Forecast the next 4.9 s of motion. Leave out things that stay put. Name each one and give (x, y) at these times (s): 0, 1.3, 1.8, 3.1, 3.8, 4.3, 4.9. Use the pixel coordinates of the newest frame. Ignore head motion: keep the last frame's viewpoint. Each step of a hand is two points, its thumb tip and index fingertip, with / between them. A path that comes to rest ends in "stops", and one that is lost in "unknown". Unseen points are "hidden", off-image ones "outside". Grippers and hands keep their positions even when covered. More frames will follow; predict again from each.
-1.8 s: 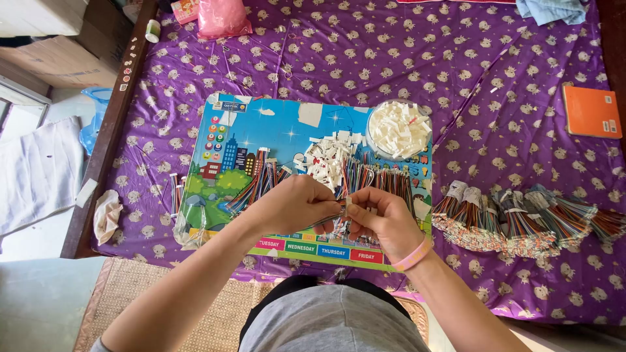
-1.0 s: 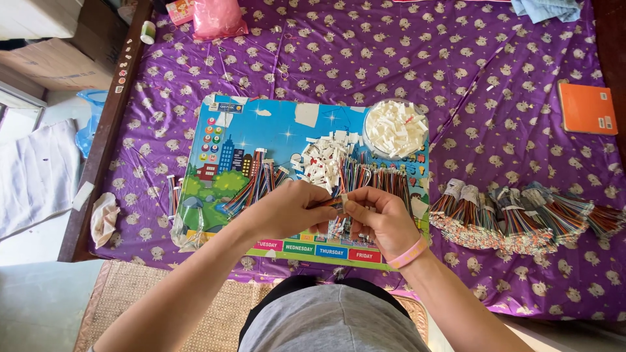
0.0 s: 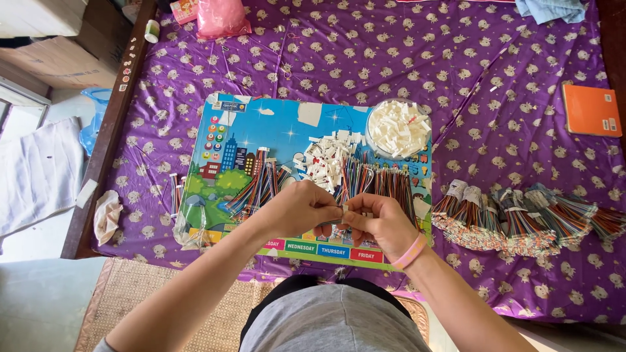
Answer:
multicolored wire bundle: (339, 209) (255, 184) (260, 186) stops
multicolored wire bundle: hidden hidden (390, 196) (343, 168) (344, 227) (343, 230) (332, 233)
left hand: (337, 211)/(340, 227) (265, 168)/(251, 151) (333, 190)/(336, 188) (350, 171)/(360, 172) (372, 195)/(373, 197) (371, 195)/(374, 203) (357, 193)/(356, 207)
right hand: (343, 215)/(342, 216) (378, 219)/(392, 223) (391, 207)/(398, 224) (353, 214)/(354, 227) (366, 171)/(357, 176) (366, 178)/(359, 178) (361, 174)/(356, 188)

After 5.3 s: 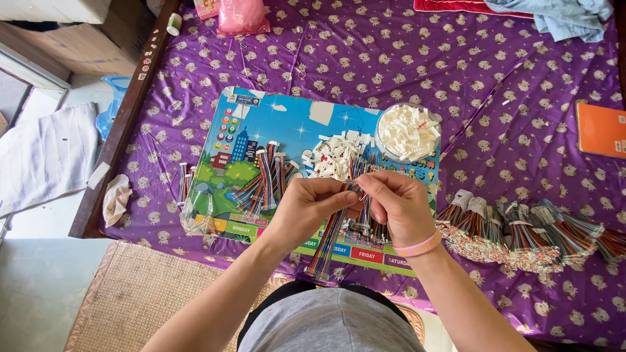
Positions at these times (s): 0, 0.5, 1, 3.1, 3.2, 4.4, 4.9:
multicolored wire bundle: (332, 229) (327, 244) (324, 255) (332, 222) (320, 220) (326, 199) (323, 209)
left hand: (359, 194)/(360, 205) (355, 208)/(352, 220) (352, 221)/(352, 231) (38, 151)/(68, 189) (313, 165)/(323, 159) (342, 195)/(350, 196) (344, 209)/(352, 212)
right hand: (365, 178)/(357, 179) (362, 186)/(353, 192) (359, 197)/(354, 210) (358, 172)/(352, 173) (345, 169)/(340, 169) (354, 197)/(349, 166) (353, 206)/(345, 199)

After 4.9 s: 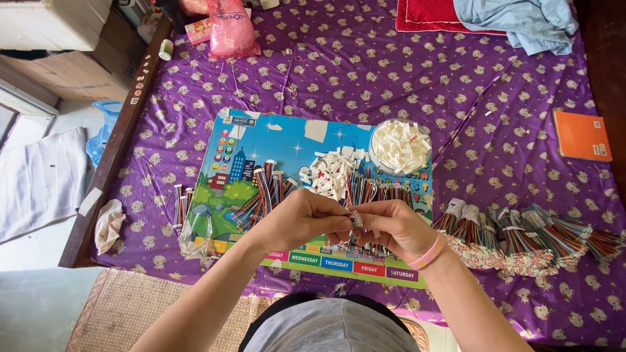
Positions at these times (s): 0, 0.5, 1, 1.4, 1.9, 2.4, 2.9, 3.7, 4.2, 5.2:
multicolored wire bundle: (328, 224) (301, 231) (298, 231) (298, 234) (302, 233) (301, 235) (298, 244) (304, 234) (306, 232) (312, 233)
left hand: (349, 223)/(357, 226) (344, 221)/(348, 226) (346, 222)/(349, 227) (345, 223)/(349, 229) (344, 222)/(346, 228) (340, 223)/(343, 228) (341, 223)/(347, 235) (334, 210)/(338, 214) (341, 208)/(346, 210) (339, 216)/(345, 221)

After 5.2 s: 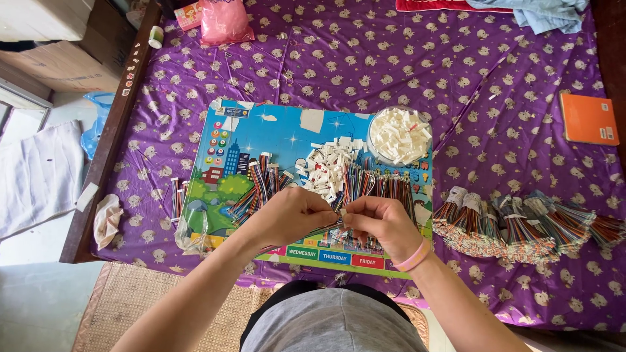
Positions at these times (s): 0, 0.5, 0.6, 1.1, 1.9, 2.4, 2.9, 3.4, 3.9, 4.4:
multicolored wire bundle: (301, 238) (311, 232) (311, 234) (333, 213) (329, 214) (267, 197) (260, 198) stops
multicolored wire bundle: hidden hidden hidden hidden hidden hidden (399, 206) (377, 193) (363, 169) (335, 172)
small white connector housing: (343, 213) (344, 211) (343, 212) (344, 210) (338, 212) (269, 167) (261, 170) stops
left hand: (331, 215)/(338, 220) (324, 215)/(328, 228) (323, 214)/(323, 231) (328, 213)/(321, 229) (323, 213)/(325, 224) (275, 171)/(264, 155) (345, 213)/(348, 216) (377, 207)/(387, 217) (364, 208)/(366, 210) (350, 186)/(359, 183)
right hand: (344, 218)/(341, 215) (342, 216)/(341, 215) (342, 217)/(341, 216) (343, 215)/(342, 215) (343, 212)/(339, 209) (381, 246)/(389, 246) (403, 216)/(403, 228) (390, 221)/(386, 236) (364, 219)/(355, 224) (359, 220)/(353, 225)

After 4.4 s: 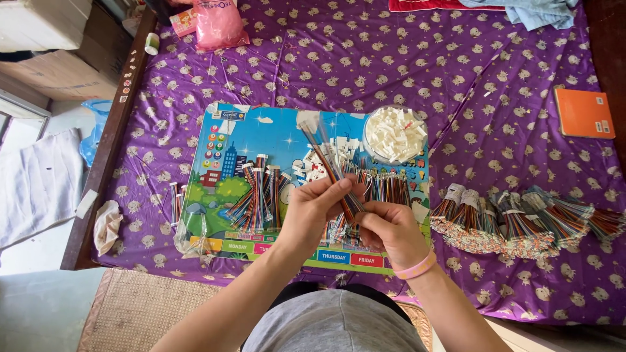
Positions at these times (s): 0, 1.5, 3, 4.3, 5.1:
multicolored wire bundle: (333, 171) (335, 227) (316, 216) (294, 233) (293, 232)
left hand: (348, 184)/(357, 182) (358, 200)/(360, 208) (338, 190)/(344, 195) (342, 218)/(344, 222) (342, 221)/(344, 226)
right hand: (358, 218)/(352, 223) (353, 182)/(345, 186) (367, 193)/(356, 164) (365, 210)/(355, 203) (364, 210)/(355, 203)

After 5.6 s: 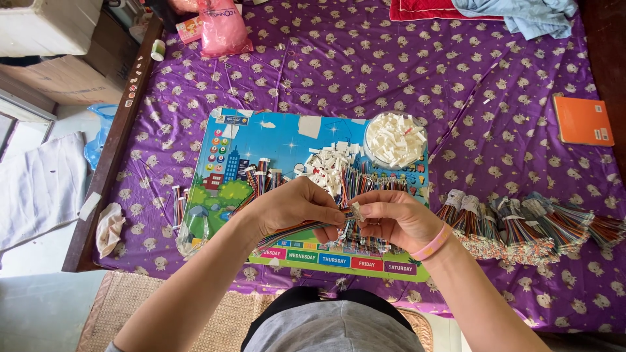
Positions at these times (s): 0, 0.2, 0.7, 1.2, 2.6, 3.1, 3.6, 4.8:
multicolored wire bundle: (295, 229) (296, 229) (297, 231) (296, 231) (296, 238) (297, 238) (297, 237) (340, 207)
right hand: (364, 211)/(355, 204) (363, 210)/(354, 203) (360, 211)/(352, 204) (360, 214)/(352, 208) (350, 223)/(346, 217) (354, 221)/(349, 218) (350, 218)/(348, 218) (347, 209)/(345, 209)

